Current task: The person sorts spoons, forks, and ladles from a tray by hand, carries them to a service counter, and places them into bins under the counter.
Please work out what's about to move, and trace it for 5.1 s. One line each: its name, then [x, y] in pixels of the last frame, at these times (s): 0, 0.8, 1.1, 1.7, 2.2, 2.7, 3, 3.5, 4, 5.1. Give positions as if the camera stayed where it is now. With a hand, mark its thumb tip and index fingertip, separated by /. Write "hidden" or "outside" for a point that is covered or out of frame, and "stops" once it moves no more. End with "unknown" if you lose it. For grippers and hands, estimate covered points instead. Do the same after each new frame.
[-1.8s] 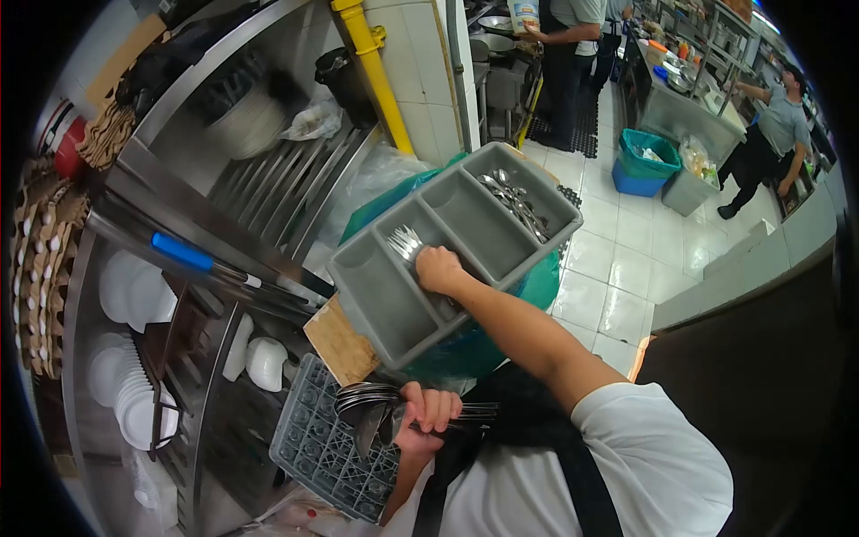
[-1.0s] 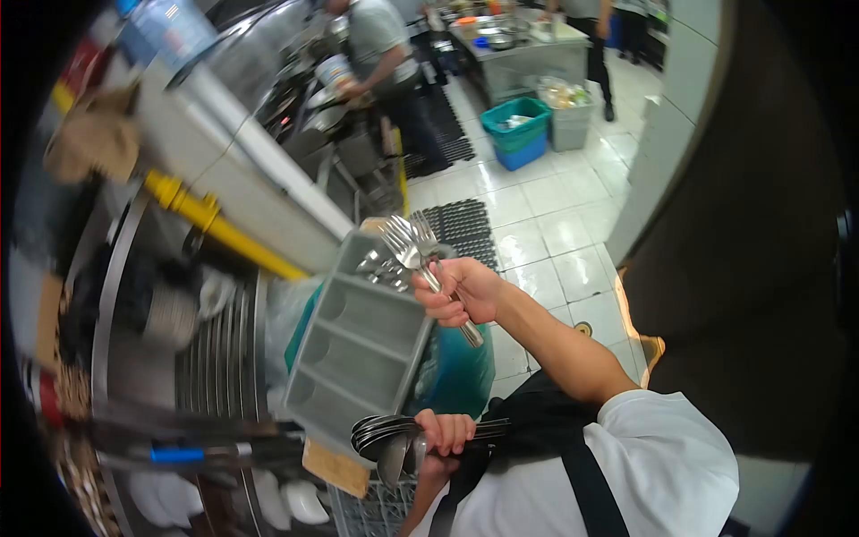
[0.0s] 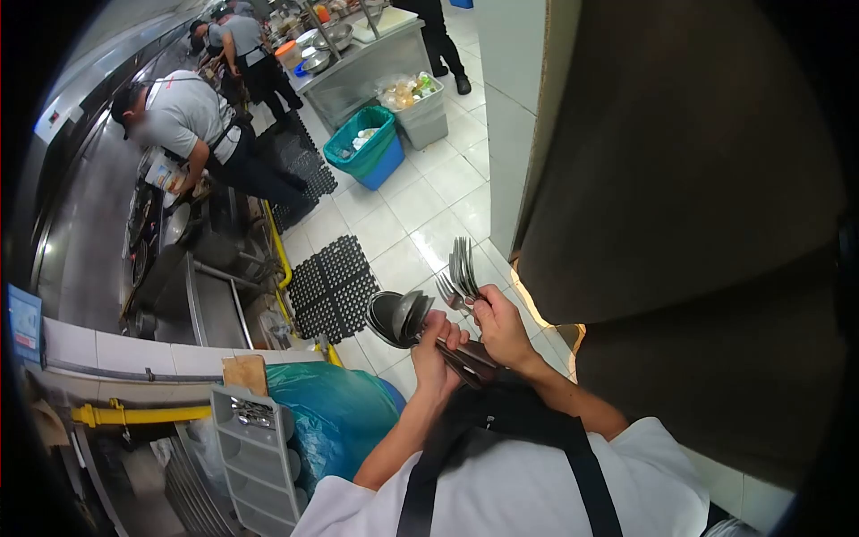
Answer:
bunch of metal forks: [466, 278] [429, 206] [434, 196] [494, 202] [637, 184] [787, 251] hidden [781, 376] hidden hidden
bunch of serving spoons: [400, 322] [384, 222] [391, 194] [446, 178] [531, 189] [622, 185] [664, 196] [708, 175] [713, 163] [735, 128]
bunch of metal ladles: [417, 320] [399, 221] [407, 193] [458, 187] [545, 201] [633, 198] [671, 213] [712, 189] [717, 171] [737, 131]
dark brown curtain: [685, 228] [685, 228] [685, 228] [685, 228] [715, 209] [804, 333] [743, 405] [695, 411] hidden hidden
left hand: [433, 315]/[440, 308] [416, 235]/[420, 227] [420, 204]/[426, 202] [468, 196]/[471, 203] [558, 212]/[556, 211] [645, 215]/[642, 214] [677, 226]/[676, 226] [709, 194]/[709, 196] [720, 178]/[719, 179] [741, 138]/[741, 140]
right hand: [477, 302]/[472, 302] [441, 226]/[442, 220] [435, 215]/[436, 218] [481, 219]/[478, 222] [634, 195]/[631, 191] [800, 264]/[797, 250] [818, 281]/[817, 276] [772, 377]/[769, 392] [672, 292]/[666, 302] [730, 230]/[727, 232]

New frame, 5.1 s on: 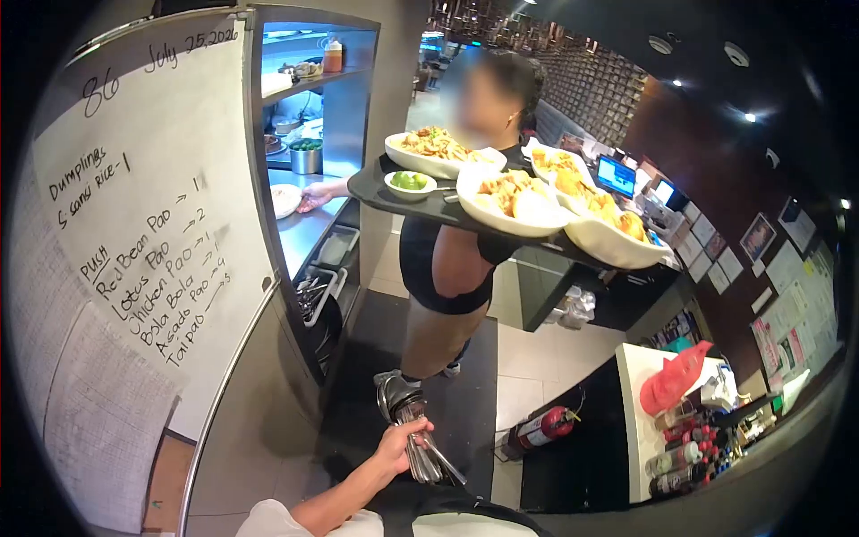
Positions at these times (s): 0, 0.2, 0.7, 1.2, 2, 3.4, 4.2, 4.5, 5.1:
bunch of metal forks: hidden hidden hidden hidden hidden [456, 459] [356, 292] [351, 264] [367, 229]
bunch of serving spoons: [399, 403] [404, 382] [409, 389] [383, 411] [340, 446] [320, 440] [315, 309] [314, 287] [339, 262]
bunch of metal ladles: [408, 408] [411, 387] [417, 393] [391, 414] [348, 451] [328, 446] [323, 312] [323, 291] [348, 271]
left hand: [424, 420]/[425, 423] [424, 391]/[427, 395] [427, 391]/[431, 393] [401, 410]/[407, 414] [359, 446]/[362, 451] [336, 439]/[338, 441] [333, 308]/[340, 310] [335, 287]/[341, 289] [361, 272]/[360, 272]
right hand: [489, 507]/[484, 514] [503, 478]/[498, 484] [504, 419]/[501, 424] [487, 444]/[491, 452] [462, 480]/[470, 488] [449, 462]/[455, 469] [365, 298]/[365, 302] [352, 276]/[359, 279] [359, 246]/[361, 247]

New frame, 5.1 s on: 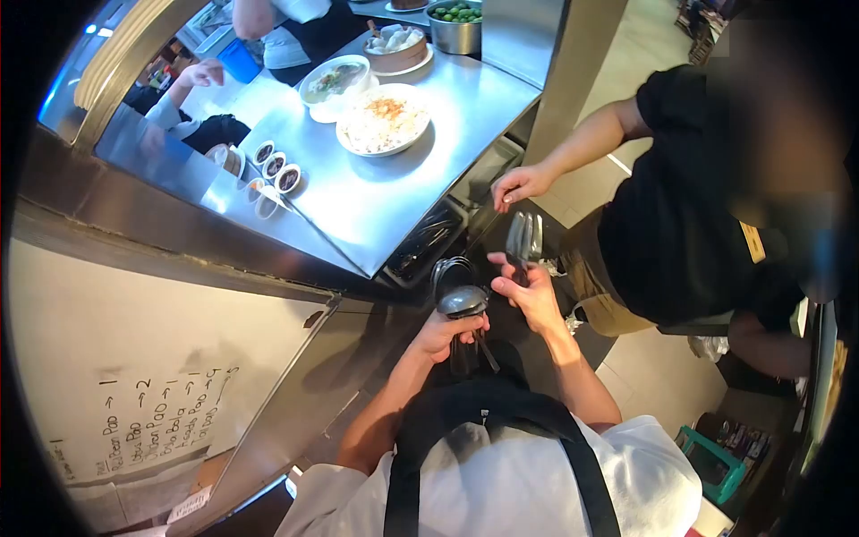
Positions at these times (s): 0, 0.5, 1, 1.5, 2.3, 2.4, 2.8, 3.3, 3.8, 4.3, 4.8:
bunch of metal forks: [523, 246] [512, 241] [620, 184] [494, 211] [479, 259] [480, 255] [533, 246] [611, 224] [564, 163] [533, 189] [503, 213]
bunch of serving spoons: [454, 282] [466, 277] [444, 275] [427, 295] [454, 288] [454, 282] [482, 279] [522, 252] [514, 174] [499, 174] [487, 173]
bunch of metal ladles: [462, 307] [468, 309] [443, 299] [431, 314] [443, 320] [441, 316] [451, 319] [462, 345] [446, 349] [422, 351] [407, 357]
single serving spoon: hidden [477, 270] [534, 199] hidden hidden hidden hidden hidden hidden hidden hidden
left hand: [480, 322]/[481, 314] [485, 337]/[487, 328] [469, 319]/[471, 319] [456, 327]/[456, 325] [466, 346]/[471, 342] [465, 343]/[472, 339] [474, 350]/[483, 339] [479, 342]/[499, 346] [480, 357]/[484, 365] [453, 352]/[463, 366] [434, 363]/[441, 376]
right hand: [492, 283]/[498, 279] [486, 249]/[490, 245] [566, 177]/[568, 179] [505, 203]/[494, 187] [464, 296]/[450, 272] [456, 292]/[449, 278] [480, 268]/[482, 257] [543, 223]/[552, 204] [536, 156]/[542, 157] [499, 153]/[506, 156] [499, 222]/[503, 225]

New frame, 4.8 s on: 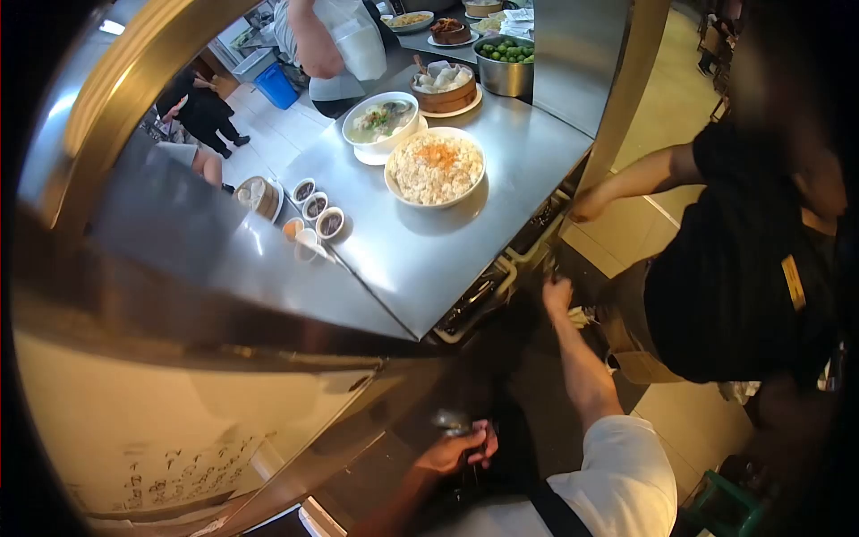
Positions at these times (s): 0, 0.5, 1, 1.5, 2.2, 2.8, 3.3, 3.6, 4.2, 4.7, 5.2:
bunch of metal forks: [552, 268] [507, 436] [489, 465] [475, 462] [493, 457] [490, 457] [491, 460] [494, 456] [473, 463] [458, 477] [502, 393]
bunch of metal ladles: [454, 424] [420, 426] [407, 437] [410, 429] [422, 430] [426, 427] [426, 429] [427, 429] [415, 439] [404, 452] [418, 420]
left hand: [481, 432]/[487, 443] [444, 424]/[455, 435] [430, 435]/[442, 455] [445, 443]/[452, 445] [458, 440]/[464, 439] [460, 442]/[472, 431] [460, 440]/[471, 437] [457, 440]/[469, 436] [449, 455]/[451, 455] [437, 471]/[438, 469] [448, 421]/[457, 425]
right hand: [547, 278]/[550, 281] [498, 447]/[493, 453] [462, 484]/[464, 478] [456, 483]/[457, 479] [481, 480]/[487, 481] [479, 478]/[486, 481] [471, 481]/[479, 477] [472, 480]/[479, 473] [462, 485]/[471, 483] [450, 498]/[456, 496] [509, 420]/[516, 418]

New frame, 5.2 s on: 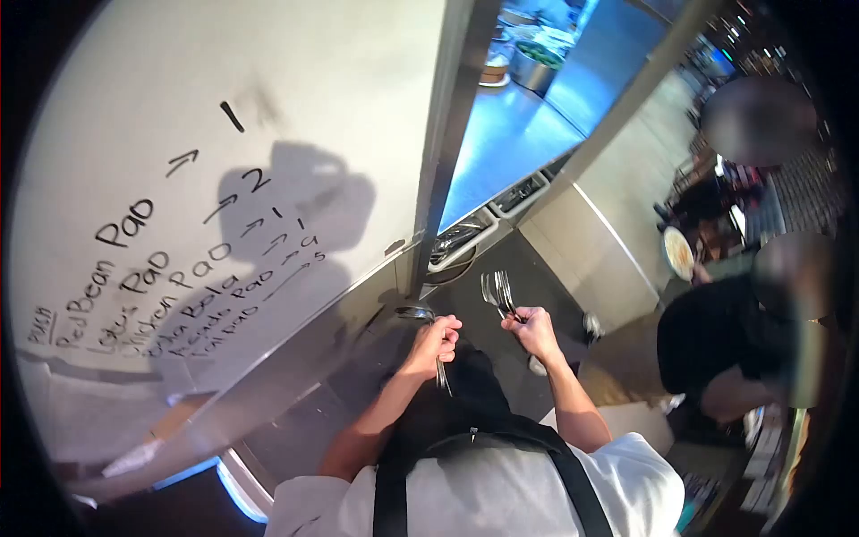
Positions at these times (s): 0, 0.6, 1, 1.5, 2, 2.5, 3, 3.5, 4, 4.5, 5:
bunch of metal forks: [502, 298] [499, 245] [481, 215] hidden hidden hidden [492, 219] [520, 183] hidden hidden hidden
bunch of metal ladles: [420, 317] [449, 358] [442, 418] [452, 441] [469, 437] [464, 447] [460, 457] [483, 434] [524, 357] [512, 308] [516, 275]
left hand: [453, 318]/[458, 326] [464, 338]/[475, 338] [448, 405]/[458, 404] [453, 427]/[462, 423] [467, 424]/[475, 419] [464, 432]/[472, 428] [461, 440]/[471, 437] [481, 419]/[493, 415] [529, 345]/[538, 350] [518, 298]/[527, 305] [531, 274]/[529, 280]
right hand: [506, 324]/[511, 324] [509, 259]/[510, 260] [481, 212]/[487, 207] [455, 191]/[456, 188] [442, 192]/[444, 186] [440, 197]/[441, 189] [508, 226]/[504, 221] [529, 189]/[525, 185] [497, 173]/[495, 168] [553, 320]/[542, 320] [548, 287]/[548, 293]

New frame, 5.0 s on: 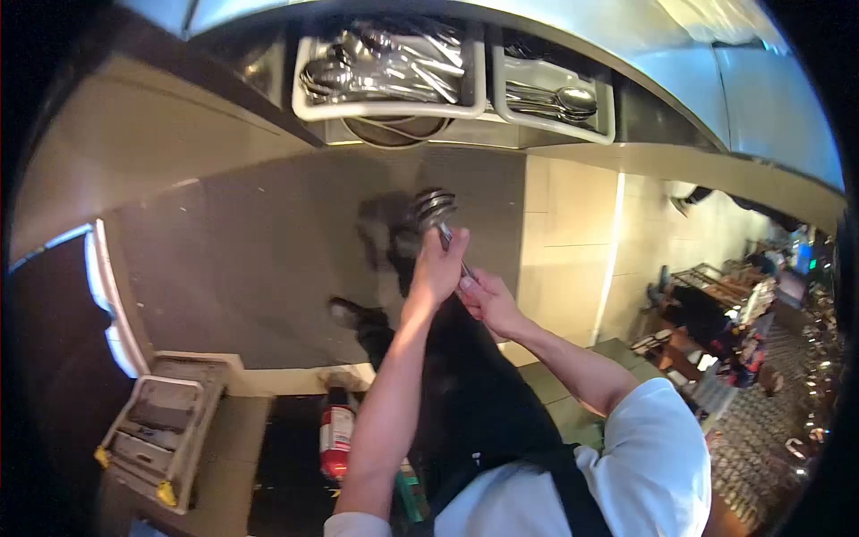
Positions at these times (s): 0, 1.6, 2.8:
left hand: [459, 234]/[452, 236] [410, 374]/[412, 369] [115, 376]/[121, 379]
right hand: [466, 276]/[461, 282] [446, 308]/[436, 306] [95, 219]/[103, 207]

